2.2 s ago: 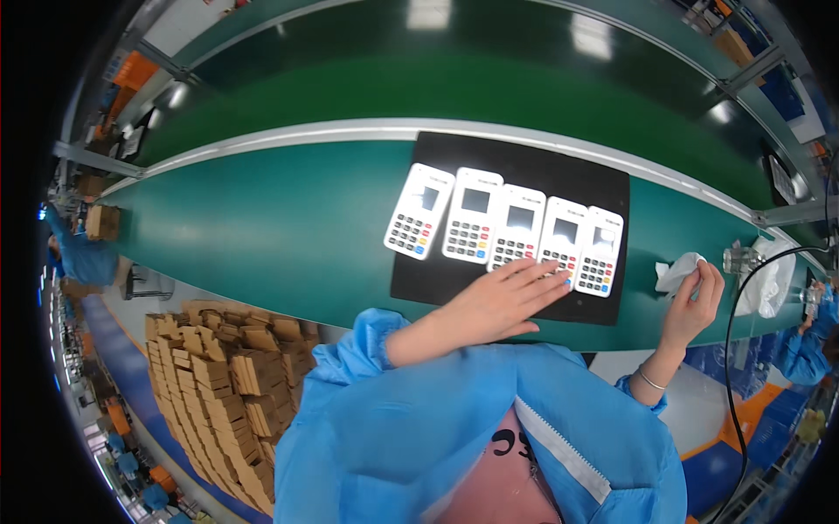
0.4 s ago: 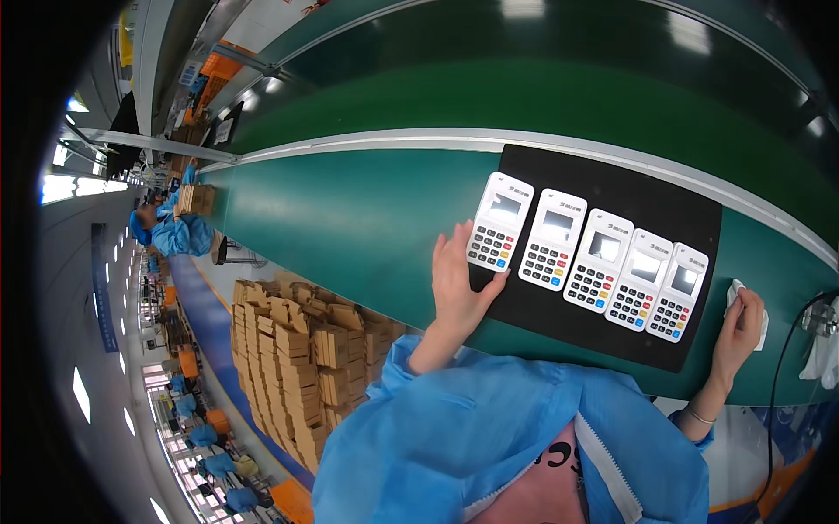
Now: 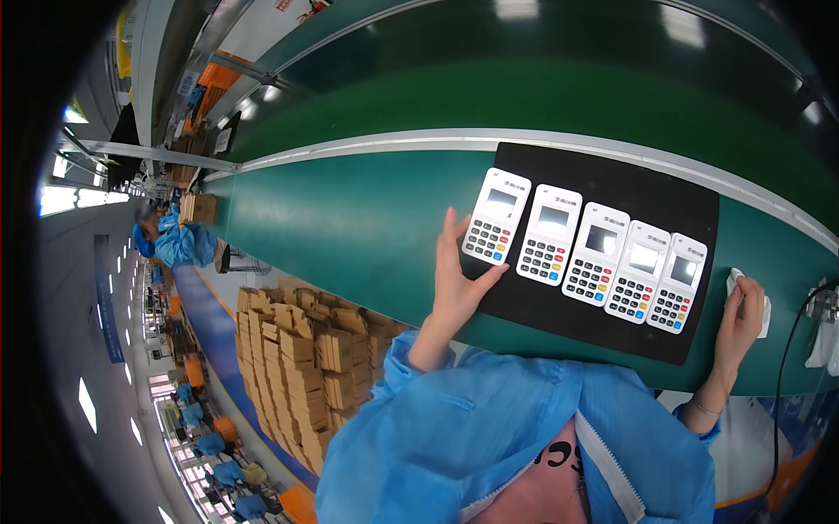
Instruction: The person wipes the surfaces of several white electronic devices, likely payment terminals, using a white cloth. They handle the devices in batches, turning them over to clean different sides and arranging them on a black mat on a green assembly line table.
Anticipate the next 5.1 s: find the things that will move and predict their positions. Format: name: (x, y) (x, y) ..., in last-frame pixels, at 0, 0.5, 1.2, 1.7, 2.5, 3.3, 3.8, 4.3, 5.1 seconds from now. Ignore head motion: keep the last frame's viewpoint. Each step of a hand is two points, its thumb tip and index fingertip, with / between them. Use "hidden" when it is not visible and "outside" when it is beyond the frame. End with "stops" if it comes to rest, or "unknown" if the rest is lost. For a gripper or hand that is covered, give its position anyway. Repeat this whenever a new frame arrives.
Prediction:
white cloth: (745, 295) (742, 292) (682, 315) (675, 313) (738, 321) stops
black mat: (600, 252) (600, 252) (600, 252) (600, 252) (597, 247) (455, 200) (419, 83) (433, 56) (433, 56)
white payment terminal: (496, 216) (486, 212) (596, 323) (558, 289) (509, 228) (346, 182) (342, 91) (369, 68) (369, 68)
white payment terminal: (549, 234) (549, 234) (549, 234) (549, 234) (549, 234) (387, 180) (371, 82) (393, 59) (393, 59)
white payment terminal: (595, 253) (595, 253) (595, 253) (595, 253) (595, 253) (424, 190) (400, 76) (418, 51) (418, 51)
white payment terminal: (637, 271) (637, 271) (637, 271) (637, 271) (637, 271) (465, 205) (431, 71) (444, 43) (444, 43)
white payment terminal: (678, 283) (678, 283) (678, 283) (678, 283) (678, 283) (505, 219) (463, 65) (471, 36) (471, 36)
left hand: (501, 266)/(447, 208) (495, 242)/(446, 191) (561, 342)/(556, 280) (532, 304)/(508, 244) (490, 255)/(489, 236) (469, 277)/(427, 242) (452, 120)/(415, 102) (619, 245)/(636, 232) unknown
right hand: (739, 290)/(739, 281) (749, 289)/(751, 280) (623, 345)/(632, 333) (661, 334)/(668, 322) (695, 302)/(702, 285) (558, 348)/(538, 319) (559, 328)/(550, 315) (550, 316)/(547, 290) (745, 291)/(766, 286)

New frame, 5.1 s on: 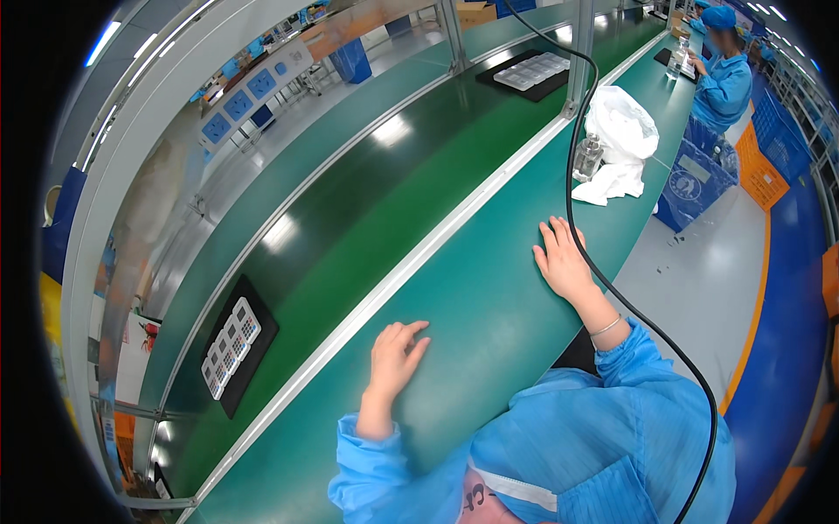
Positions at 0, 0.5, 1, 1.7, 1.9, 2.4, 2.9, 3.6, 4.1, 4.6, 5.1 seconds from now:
white cloth: (610, 183) (612, 184) (584, 183) (581, 184) (579, 184) (580, 184) (588, 189) stops
right hand: (536, 249)/(543, 225) (624, 187)/(625, 186) (585, 202)/(588, 196) (591, 197)/(590, 185) (595, 194)/(594, 177) (592, 196)/(592, 177) (472, 262)/(467, 249) (506, 119)/(511, 120) (501, 116)/(509, 119) (519, 102)/(517, 105) (505, 99)/(490, 102)

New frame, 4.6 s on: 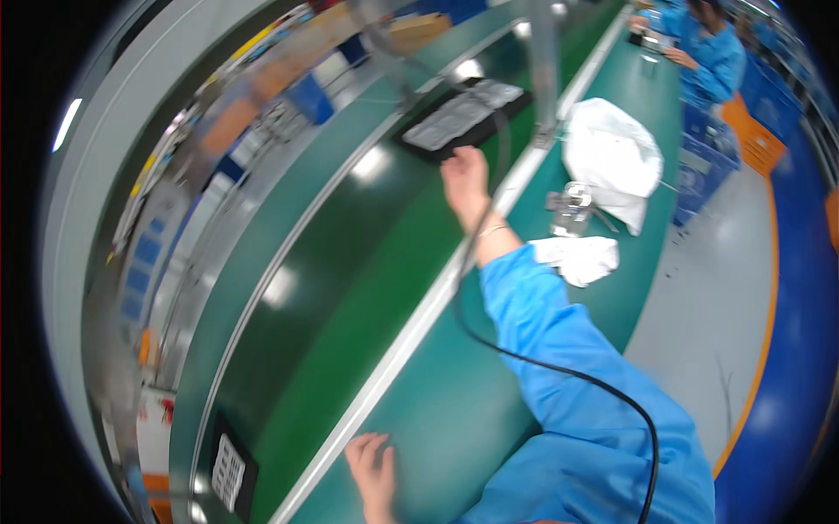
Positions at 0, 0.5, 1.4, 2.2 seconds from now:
black mat with face-down terminals: (463, 117) (459, 124) (367, 372) (438, 494)
left hand: (392, 453)/(384, 440) (388, 454)/(381, 443) (311, 449)/(314, 444) (322, 443)/(325, 438)
right hand: (464, 145)/(463, 148) (447, 145)/(431, 150) (400, 395)/(398, 411) (442, 418)/(435, 390)

